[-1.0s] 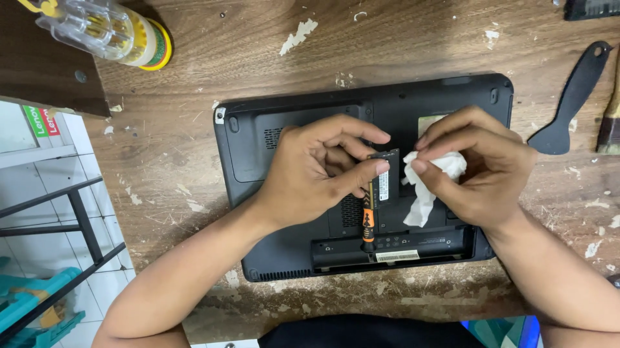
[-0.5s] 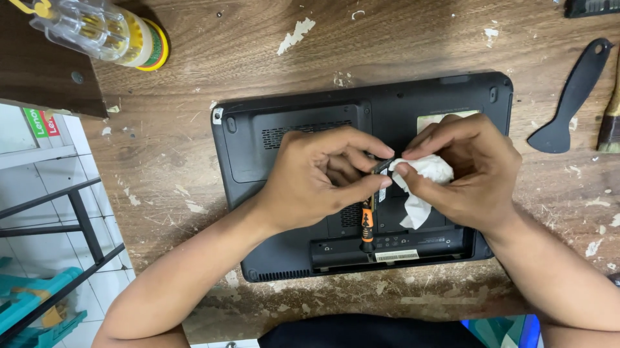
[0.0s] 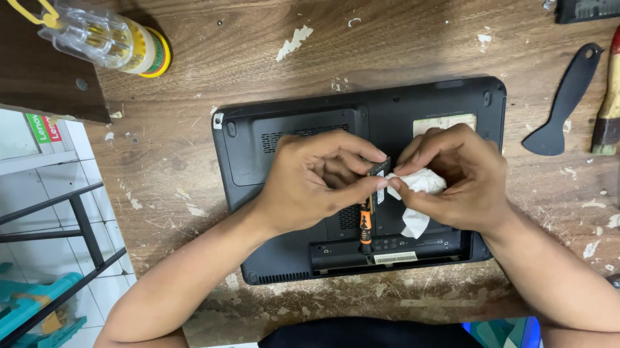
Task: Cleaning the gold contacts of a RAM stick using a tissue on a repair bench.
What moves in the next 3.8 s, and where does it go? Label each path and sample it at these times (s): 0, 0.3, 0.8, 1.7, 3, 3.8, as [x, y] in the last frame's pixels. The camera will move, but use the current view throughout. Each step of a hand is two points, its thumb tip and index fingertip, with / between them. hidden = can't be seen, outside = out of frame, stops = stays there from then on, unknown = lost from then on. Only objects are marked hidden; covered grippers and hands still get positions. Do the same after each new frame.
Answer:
black RAM stick with white label: [381, 177] [373, 165] [381, 185] [372, 163] [392, 159] outside
crumpled white tissue: [418, 194] [416, 195] [419, 191] [410, 200] [418, 179] [416, 204]
left hand: [382, 186]/[380, 160] [372, 167]/[362, 148] [383, 197]/[382, 172] [363, 148]/[365, 135] [379, 174]/[391, 150] [605, 160]/outside
right hand: [390, 186]/[415, 163] [387, 188]/[409, 168] [393, 180]/[421, 164] [386, 191]/[398, 178] [401, 156]/[419, 154] [380, 180]/[388, 173]

